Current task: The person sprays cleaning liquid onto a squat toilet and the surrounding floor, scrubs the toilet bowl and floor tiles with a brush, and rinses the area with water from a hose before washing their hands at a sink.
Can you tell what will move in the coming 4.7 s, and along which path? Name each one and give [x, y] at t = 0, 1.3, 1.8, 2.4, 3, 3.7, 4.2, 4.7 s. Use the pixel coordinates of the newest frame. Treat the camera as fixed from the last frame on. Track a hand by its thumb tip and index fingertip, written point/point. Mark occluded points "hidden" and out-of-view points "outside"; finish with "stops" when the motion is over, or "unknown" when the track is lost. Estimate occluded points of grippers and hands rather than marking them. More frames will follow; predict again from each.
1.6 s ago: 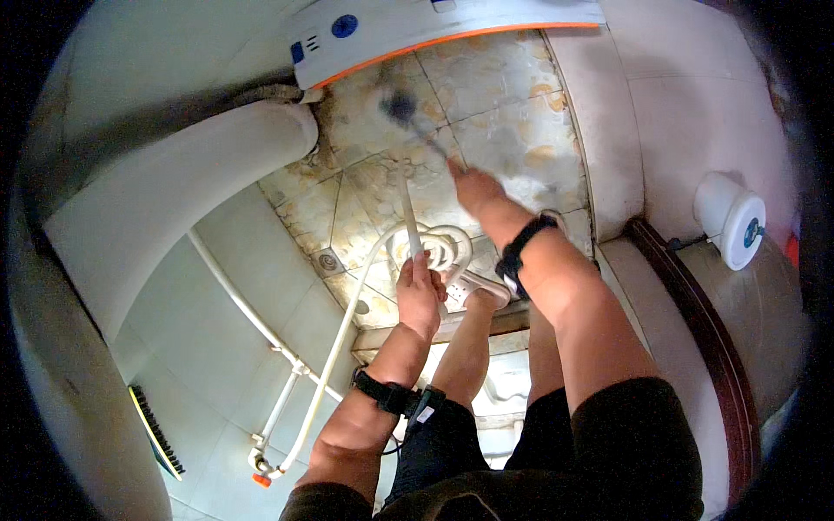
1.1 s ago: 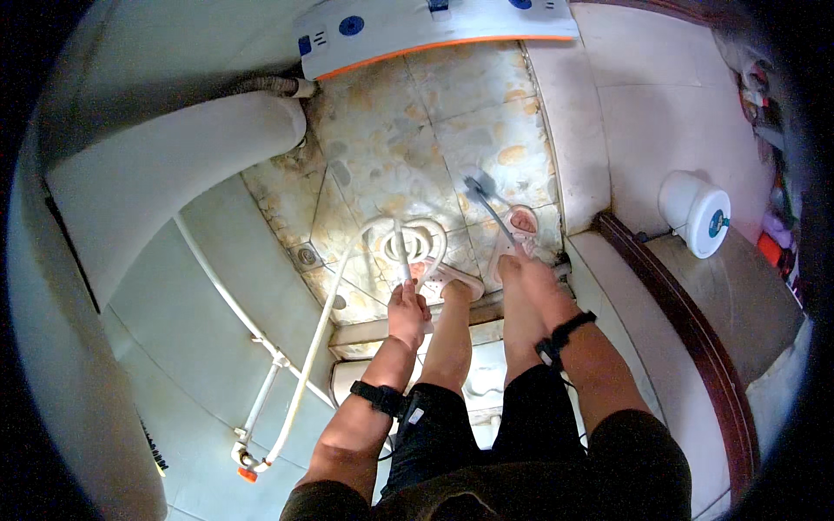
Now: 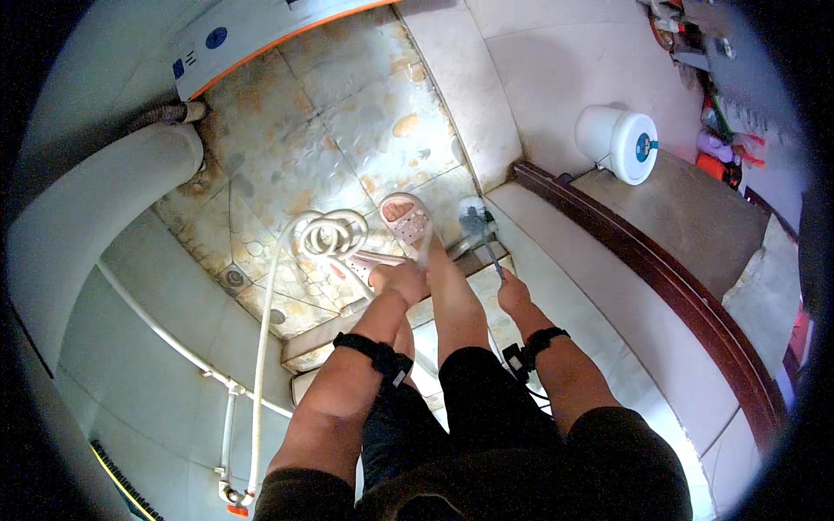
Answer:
grey toilet brush with white bristles: [485, 238] [469, 199] [409, 196] [330, 233] [415, 174] [467, 183] [386, 176] [400, 178]
white water hose: [330, 234] [310, 284] [276, 349] [260, 378] [266, 368] [258, 371] [254, 361] [269, 369]
left hand: [420, 281]/[413, 276] [375, 348]/[374, 345] [307, 352]/[320, 346] [285, 380]/[298, 374] [296, 330]/[298, 311] [266, 303]/[274, 274] [289, 303]/[307, 268] [323, 310]/[334, 276]
right hand: [504, 279]/[502, 269] [533, 255]/[528, 231] [519, 246]/[507, 211] [453, 270]/[442, 232] [537, 214]/[529, 187] [549, 216]/[542, 191] [554, 222]/[542, 196] [560, 225]/[549, 203]

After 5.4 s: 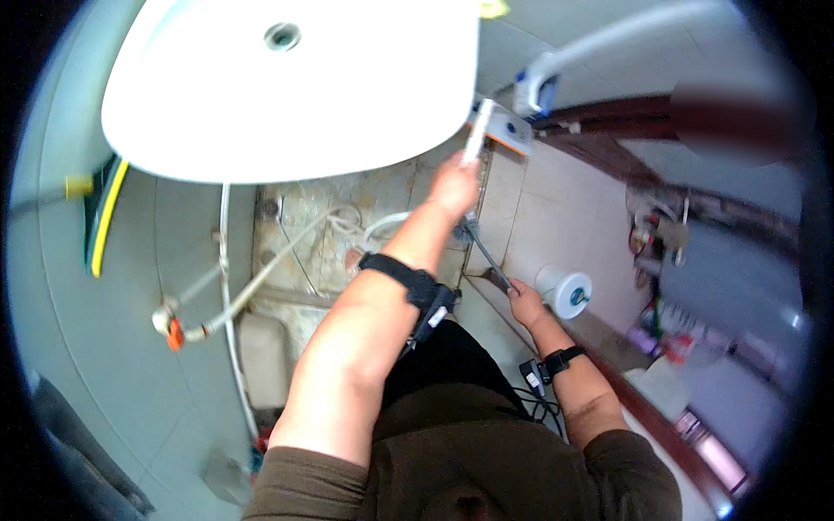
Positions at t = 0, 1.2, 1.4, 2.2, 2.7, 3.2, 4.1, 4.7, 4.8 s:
grey toilet brush with white bristles: [480, 247] [492, 261] [491, 267] [491, 271] [488, 277] [482, 283] [493, 281] [484, 272] [491, 263]
white water hose: [347, 220] [444, 211] [444, 209] [431, 213] [400, 218] [376, 230] [359, 235] [354, 236] [350, 235]
left hand: [476, 159]/[466, 153] [485, 159]/[484, 162] [486, 153]/[484, 156] [478, 149]/[474, 154] [436, 219]/[433, 225] [423, 267]/[418, 267] [414, 294]/[403, 290] [382, 265]/[374, 265] [371, 266]/[365, 264]
right hand: [510, 288]/[510, 278] [499, 311]/[498, 304] [498, 315]/[498, 308] [500, 316]/[499, 309] [498, 319]/[497, 313] [496, 323]/[495, 317] [509, 319]/[508, 313] [509, 309]/[507, 301] [515, 302]/[513, 294]

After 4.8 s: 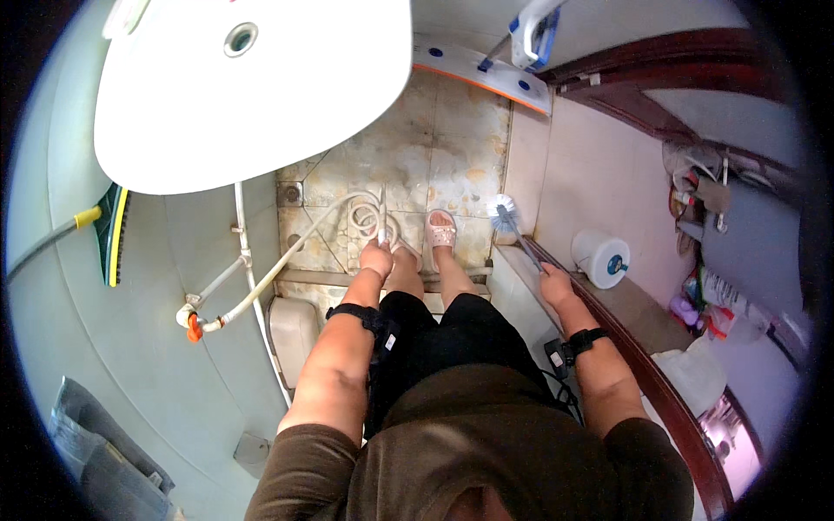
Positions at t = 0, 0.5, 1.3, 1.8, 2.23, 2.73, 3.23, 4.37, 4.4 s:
grey toilet brush with white bristles: [516, 232] [505, 212] [480, 141] [449, 113] [429, 126] [388, 193] [378, 207] [375, 268] [374, 267]
white water hose: [365, 214] [345, 220] [324, 230] [325, 241] [339, 270] [355, 297] [367, 291] [392, 352] [391, 351]
left hand: [388, 242]/[383, 241] [417, 243]/[413, 240] [363, 248]/[364, 250] [380, 262]/[387, 272] [400, 296]/[409, 291] [407, 344]/[407, 334] [447, 352]/[444, 342] [445, 418]/[440, 411] [443, 416]/[438, 409]
right hand: [543, 273]/[542, 265] [542, 255]/[542, 245] [533, 157]/[529, 148] [508, 100]/[499, 96] [474, 97]/[468, 96] [420, 146]/[409, 144] [393, 161]/[385, 158] [375, 234]/[368, 225] [376, 233]/[368, 224]

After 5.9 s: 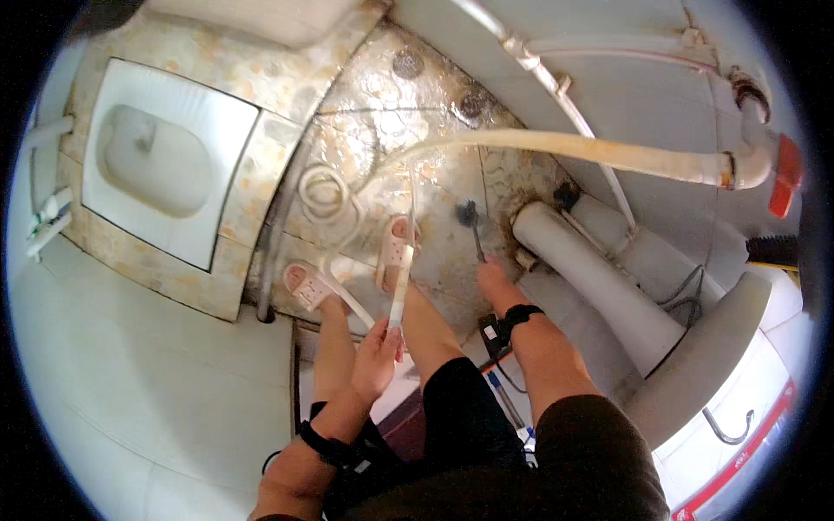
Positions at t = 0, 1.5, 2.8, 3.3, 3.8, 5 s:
grey toilet brush with white bristles: [474, 233] [479, 140] [394, 175] [475, 180] [548, 216] [626, 257]
white water hose: [339, 195] [350, 193] [330, 205] [339, 199] [354, 213] [438, 226]
left hand: [398, 332]/[405, 332] [429, 277]/[428, 275] [334, 287]/[341, 287] [378, 293]/[381, 297] [392, 302]/[381, 287] [433, 335]/[432, 333]
right hand: [480, 268]/[480, 260] [496, 195]/[497, 183] [449, 220]/[438, 197] [498, 220]/[498, 205] [551, 284]/[538, 284] [634, 314]/[622, 285]

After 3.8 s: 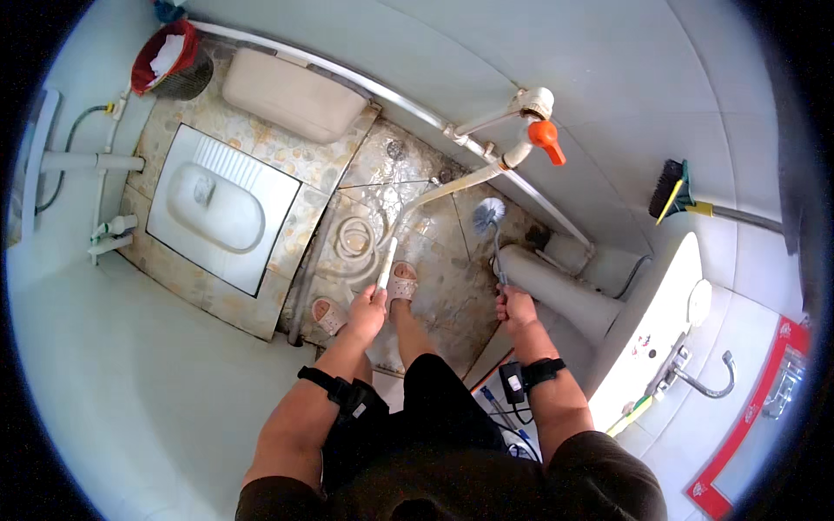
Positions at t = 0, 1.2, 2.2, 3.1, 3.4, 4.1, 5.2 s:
grey toilet brush with white bristles: [495, 238] [521, 238] [556, 237] [574, 238] [556, 238] [437, 276] [440, 183]
white water hose: [362, 238] [399, 230] [370, 239] [354, 272] [354, 273] [415, 232] [304, 185]
left hand: [385, 291]/[379, 287] [401, 291]/[404, 295] [351, 355]/[355, 364] [331, 349]/[344, 356] [324, 341]/[335, 341] [415, 234]/[417, 233] [288, 372]/[291, 370]
right hand: [505, 287]/[497, 289] [538, 273]/[532, 261] [549, 147]/[550, 149] [527, 142]/[540, 155] [513, 140]/[525, 155] [420, 288]/[418, 261] [432, 95]/[435, 110]

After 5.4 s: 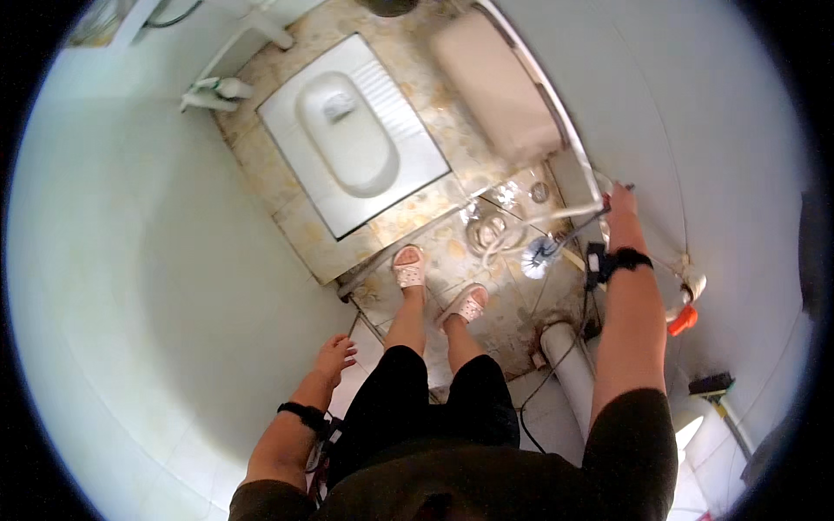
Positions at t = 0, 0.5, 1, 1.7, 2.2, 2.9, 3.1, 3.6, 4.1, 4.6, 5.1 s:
grey toilet brush with white bristles: [568, 237] [510, 170] outside hidden hidden hidden hidden hidden hidden hidden hidden
left hand: [345, 340]/[346, 336] [344, 303]/[353, 293] [281, 299]/[289, 295] [265, 278]/[272, 273] [238, 247]/[248, 247] [223, 277]/[229, 269] [218, 266]/[229, 262] [295, 293]/[323, 282] [651, 472]/[636, 461] [659, 462]/[646, 463] [663, 469]/[651, 476]
right hand: [609, 182]/[607, 190] [554, 191]/[553, 188] outside unknown

